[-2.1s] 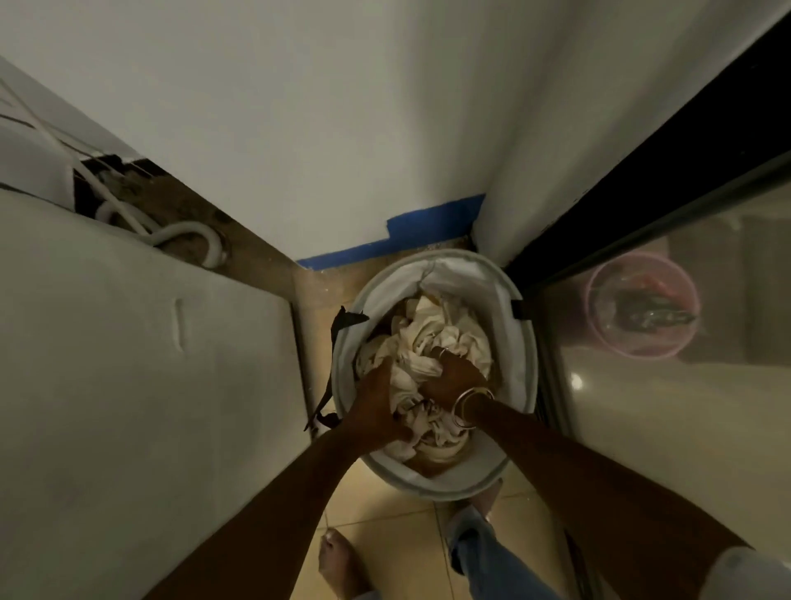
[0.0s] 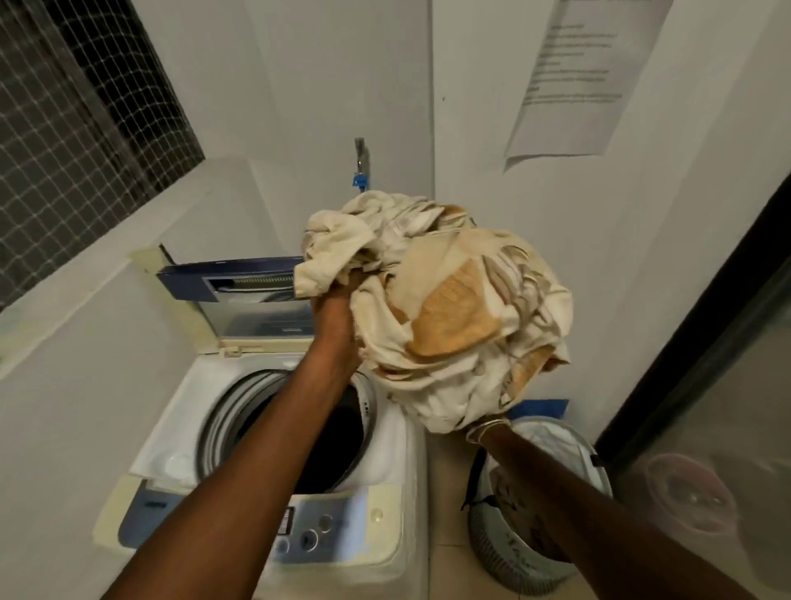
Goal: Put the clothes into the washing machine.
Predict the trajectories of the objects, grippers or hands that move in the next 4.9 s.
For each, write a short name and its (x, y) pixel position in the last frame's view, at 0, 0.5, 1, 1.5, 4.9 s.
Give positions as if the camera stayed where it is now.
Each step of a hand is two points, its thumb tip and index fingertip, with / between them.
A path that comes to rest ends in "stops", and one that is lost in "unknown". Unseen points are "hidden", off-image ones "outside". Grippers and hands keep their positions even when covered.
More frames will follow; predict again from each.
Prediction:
cream patterned sheet: hidden hidden (332, 406) (313, 427) hidden

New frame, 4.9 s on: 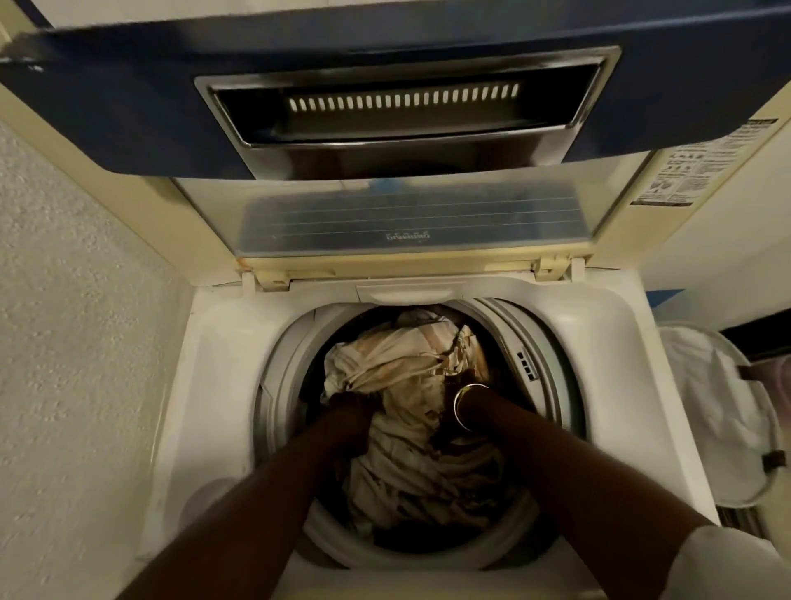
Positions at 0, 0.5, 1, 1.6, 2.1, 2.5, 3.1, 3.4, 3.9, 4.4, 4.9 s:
cream patterned sheet: hidden hidden (407, 424) (431, 369) stops
brown cloth: (664, 419) (664, 419) (664, 419) (664, 419) (664, 419) (664, 419) (634, 406) (624, 412) (678, 413) (780, 368) outside

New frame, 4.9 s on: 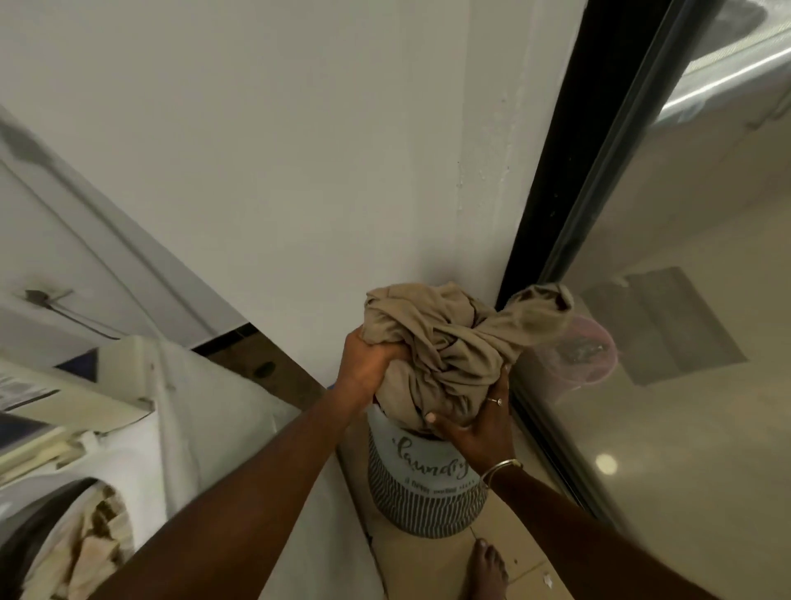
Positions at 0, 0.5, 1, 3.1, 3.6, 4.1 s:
brown cloth: (445, 350) (389, 368) (222, 409) hidden outside outside
blue and cream washing machine lid: (31, 421) (31, 421) (31, 421) (31, 421) outside outside
left hand: (415, 349)/(404, 330) (297, 354)/(314, 323) (6, 428)/(48, 392) unknown
right hand: (428, 415)/(498, 356) (374, 487)/(475, 415) (404, 438)/(423, 415) unknown

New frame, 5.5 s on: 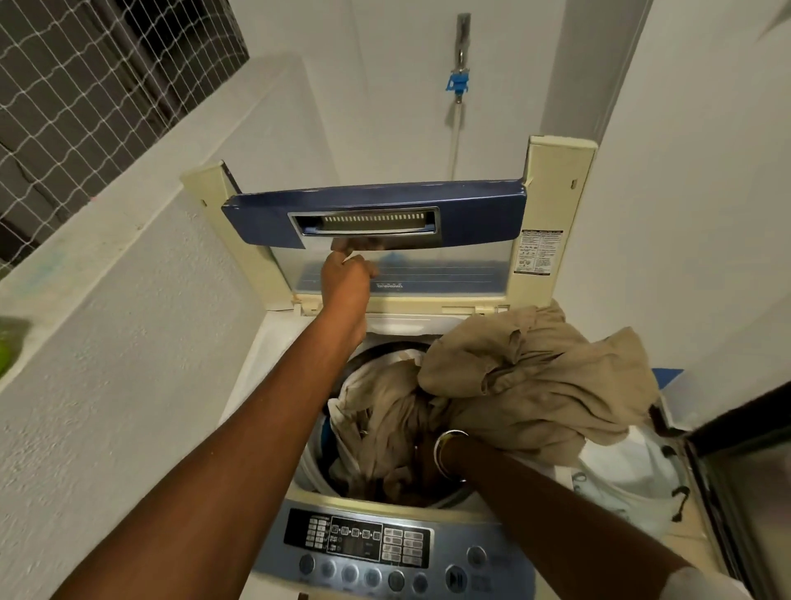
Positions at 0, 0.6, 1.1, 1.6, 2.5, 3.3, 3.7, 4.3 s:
brown cloth: (482, 396) (479, 388) (506, 381) (375, 381) (386, 427) (395, 433) (395, 420) (384, 428)
left hand: (373, 271)/(365, 250) (448, 372)/(433, 326) (484, 417)/(468, 336) (367, 410)/(363, 391) (365, 389)/(368, 375) (388, 436)/(373, 394) (391, 412)/(388, 404) (379, 436)/(379, 415)
right hand: (409, 486)/(411, 456) (487, 362)/(529, 332) (554, 349)/(560, 352) (358, 375)/(378, 341) (385, 435)/(386, 387) (411, 410)/(421, 383) (412, 450)/(415, 447) (409, 431)/(415, 421)

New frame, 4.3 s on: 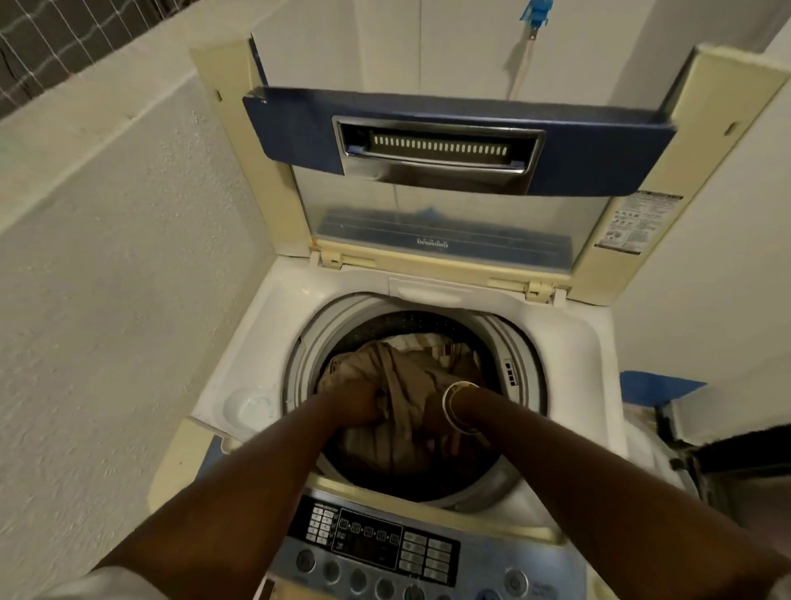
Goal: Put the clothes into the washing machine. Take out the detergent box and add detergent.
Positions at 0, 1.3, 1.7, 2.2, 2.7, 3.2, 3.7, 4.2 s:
left hand: (392, 414)/(391, 390) (534, 411)/(511, 331) (717, 523)/(706, 464) (743, 521)/(722, 464) (421, 374)/(406, 323) (355, 327)/(354, 297) (370, 304)/(374, 313) (400, 296)/(405, 299)
right hand: (430, 415)/(435, 404) (608, 401)/(637, 329) (754, 527)/(764, 468) (776, 523)/(779, 473) (511, 369)/(524, 318) (417, 320)/(447, 295) (461, 319)/(465, 327) (455, 303)/(449, 299)

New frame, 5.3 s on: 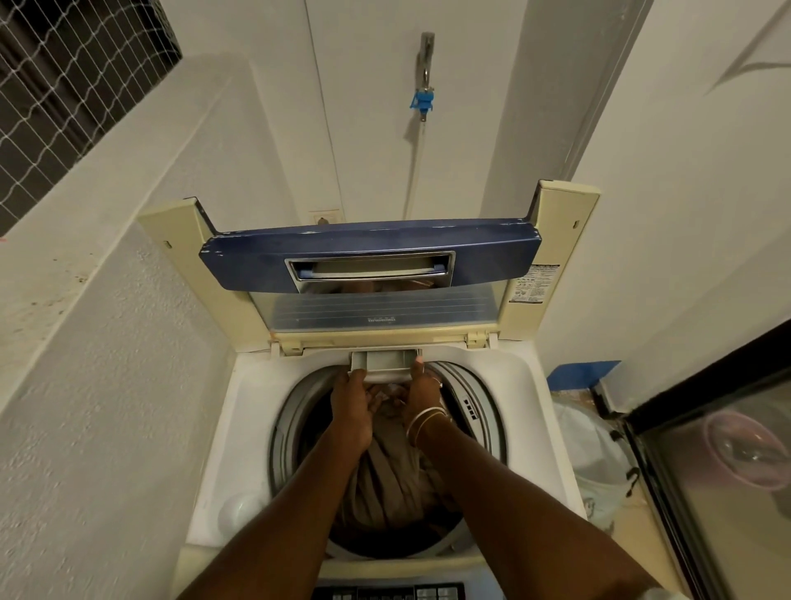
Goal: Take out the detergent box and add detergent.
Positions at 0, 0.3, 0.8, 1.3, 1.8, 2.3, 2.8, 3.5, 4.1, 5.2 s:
white detergent drawer: (384, 364) (385, 369) (380, 396) (353, 387) (198, 349) outside outside hidden hidden outside
left hand: (366, 374)/(368, 369) (364, 381)/(360, 371) (353, 399)/(352, 394) (302, 416)/(305, 387) (121, 438)/(104, 397) outside outside outside outside outside
right hand: (417, 357)/(404, 369) (417, 368)/(401, 381) (407, 396)/(412, 395) (395, 404)/(390, 395) (260, 347)/(258, 315) (16, 248)/(13, 238) (6, 276)/(22, 251) outside outside outside

